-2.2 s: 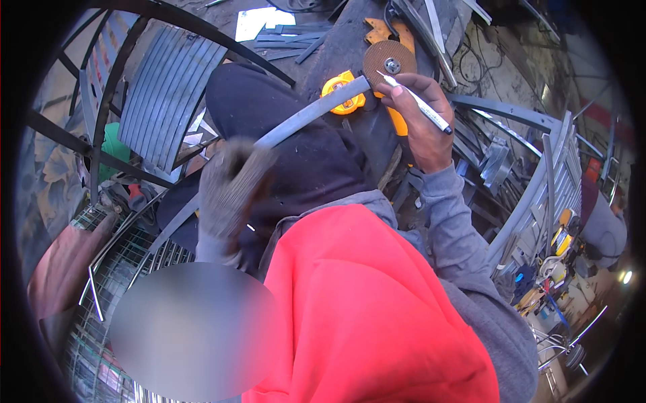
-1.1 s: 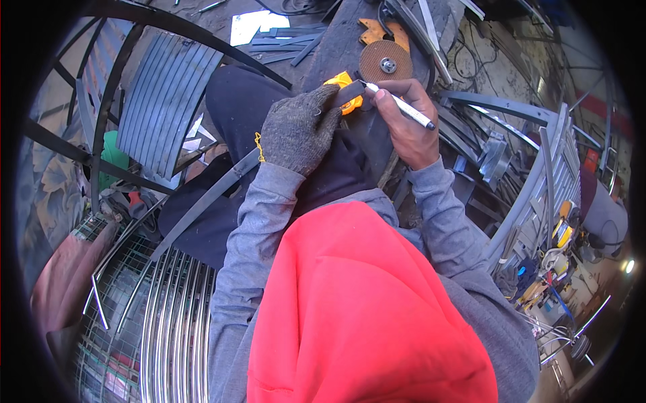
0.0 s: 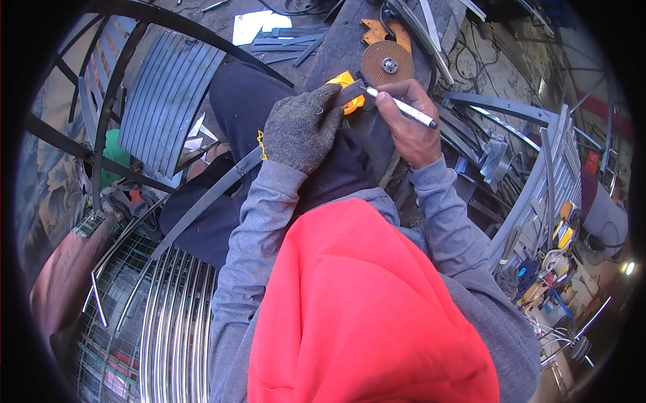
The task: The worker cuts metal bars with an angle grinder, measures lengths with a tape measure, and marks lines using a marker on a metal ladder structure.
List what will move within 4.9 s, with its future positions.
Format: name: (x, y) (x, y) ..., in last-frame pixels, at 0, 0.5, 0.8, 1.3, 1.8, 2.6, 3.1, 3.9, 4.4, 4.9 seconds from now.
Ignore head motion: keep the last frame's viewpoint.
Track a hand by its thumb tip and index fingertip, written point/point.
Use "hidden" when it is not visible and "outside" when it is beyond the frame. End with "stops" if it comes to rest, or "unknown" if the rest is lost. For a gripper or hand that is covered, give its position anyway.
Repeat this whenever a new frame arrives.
long curved flat metal strip: (246, 163) (247, 163) (246, 164) (246, 164) (245, 164) (245, 165) (248, 161) (234, 180) stops
white marker pen: (402, 106) (401, 110) (400, 111) (401, 103) (400, 102) (401, 103) (421, 102) (365, 128) (410, 160) (383, 177)
small clear marker cap: hidden hidden hidden hidden hidden hidden hidden hidden (342, 136) (306, 129)
right hand: (381, 94)/(381, 92) (378, 98)/(379, 96) (377, 101)/(379, 98) (381, 92)/(381, 90) (380, 89)/(380, 86) (380, 92)/(382, 90) (405, 86)/(404, 81) (352, 142)/(354, 131) (366, 159)/(388, 150) (413, 188)/(355, 168)

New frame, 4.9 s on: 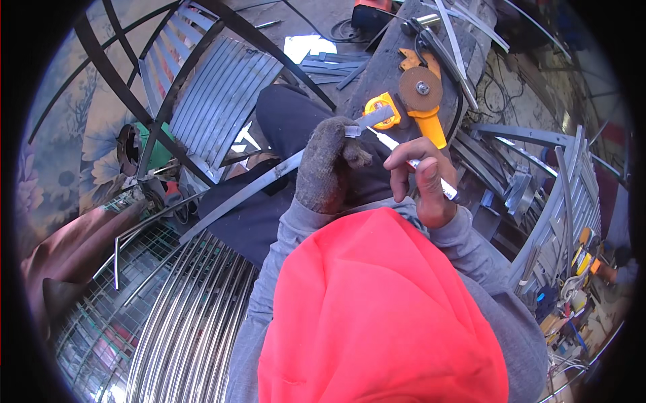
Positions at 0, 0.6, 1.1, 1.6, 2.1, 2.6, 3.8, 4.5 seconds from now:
long curved flat metal strip: (280, 171) (280, 171) (280, 171) (280, 171) (286, 167) (285, 168) (311, 149) (311, 149)
white marker pen: (414, 163) (400, 155) (383, 161) (368, 181) (449, 95) (444, 109) (422, 98) (422, 98)
small clear marker cap: (352, 131) (360, 148) hidden hidden hidden hidden hidden hidden
yellow angle grinder: (426, 119) (426, 119) (426, 119) (426, 119) (426, 119) (426, 119) (458, 126) (436, 122)
left hand: (328, 128)/(347, 123) (348, 139)/(361, 147) (347, 151)/(350, 149) (337, 187)/(340, 169) (266, 191)/(252, 178) (269, 190)/(254, 177) (360, 187)/(346, 160) (425, 214)/(414, 153)
right hand: (437, 166)/(391, 160) (431, 139)/(379, 120) (411, 151)/(383, 155) (379, 175)/(375, 164) (462, 103)/(462, 94) (439, 114)/(441, 108) (440, 131)/(444, 119) (449, 106)/(434, 92)

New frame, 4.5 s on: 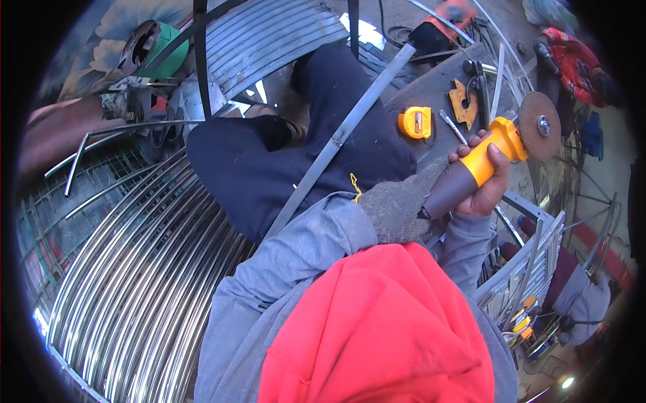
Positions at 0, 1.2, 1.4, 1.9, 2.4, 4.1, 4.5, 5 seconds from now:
long curved flat metal strip: (328, 153) (397, 74) (400, 75) (403, 79) (403, 79) (407, 79) stops
yellow angle grinder: (490, 156) (466, 117) (456, 107) (456, 103) (456, 104) (457, 104) (457, 109) (457, 101)
left hand: (433, 226)/(443, 170) (403, 88)/(386, 75) (404, 89)/(386, 76) (406, 92)/(389, 78) (407, 92)/(391, 79) (410, 92)/(395, 79) stops
right hand: (494, 149)/(483, 131) (441, 127)/(459, 120) (433, 120)/(451, 113) (435, 119)/(454, 112) (434, 119)/(453, 112) (437, 119)/(457, 112) (437, 126)/(456, 117) (438, 119)/(456, 111)

